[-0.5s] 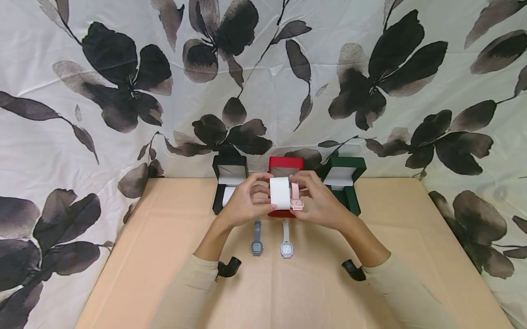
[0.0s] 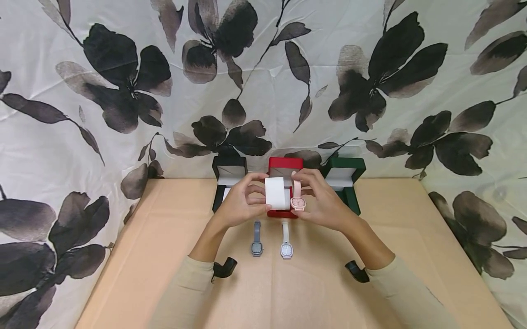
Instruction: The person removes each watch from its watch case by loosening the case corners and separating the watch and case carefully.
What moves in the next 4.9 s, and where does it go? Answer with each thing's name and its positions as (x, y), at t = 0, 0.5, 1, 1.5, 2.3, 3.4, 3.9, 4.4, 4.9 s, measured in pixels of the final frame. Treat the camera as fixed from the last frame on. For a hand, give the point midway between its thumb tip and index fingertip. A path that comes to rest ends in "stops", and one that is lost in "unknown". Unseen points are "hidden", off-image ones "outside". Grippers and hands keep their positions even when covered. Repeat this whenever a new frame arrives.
pink wristwatch: (298, 198) (303, 200) (311, 207) (314, 216) (314, 231) (315, 241) stops
white watch cushion: (275, 194) (273, 193) (272, 194) (270, 197) (267, 197) stops
left hand: (276, 192) (273, 193) (272, 194) (272, 196) (267, 197) stops
right hand: (300, 195) (306, 197) (314, 206) (317, 214) (316, 231) (316, 242) (317, 244) (317, 246) (319, 240)

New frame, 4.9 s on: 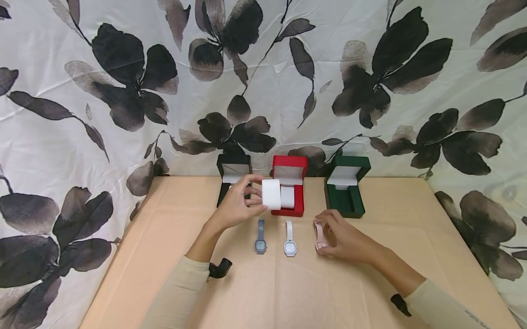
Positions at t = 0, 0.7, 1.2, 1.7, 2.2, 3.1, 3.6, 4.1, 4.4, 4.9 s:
white watch cushion: (271, 195) (276, 195) (286, 195) (297, 194) (310, 194) (325, 193) (329, 194) (334, 189) (336, 189) (341, 190)
left hand: (271, 194) (277, 195) (287, 194) (298, 193) (310, 192) (326, 192) (331, 192) (336, 187) (338, 186) (344, 187)
right hand: (323, 236) (337, 220) (348, 212) (356, 204) (362, 197) stops

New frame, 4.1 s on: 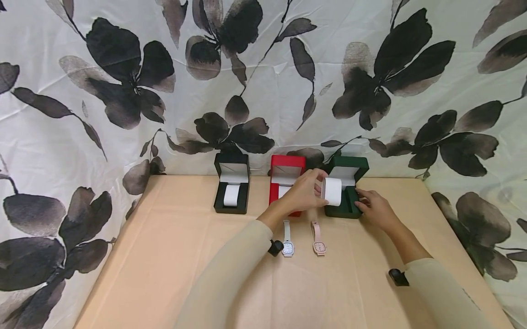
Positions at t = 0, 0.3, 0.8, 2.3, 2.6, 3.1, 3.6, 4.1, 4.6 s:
white watch cushion: (332, 191) (334, 191) (339, 192) (346, 198) stops
left hand: (334, 190) (337, 188) (342, 189) (350, 196) stops

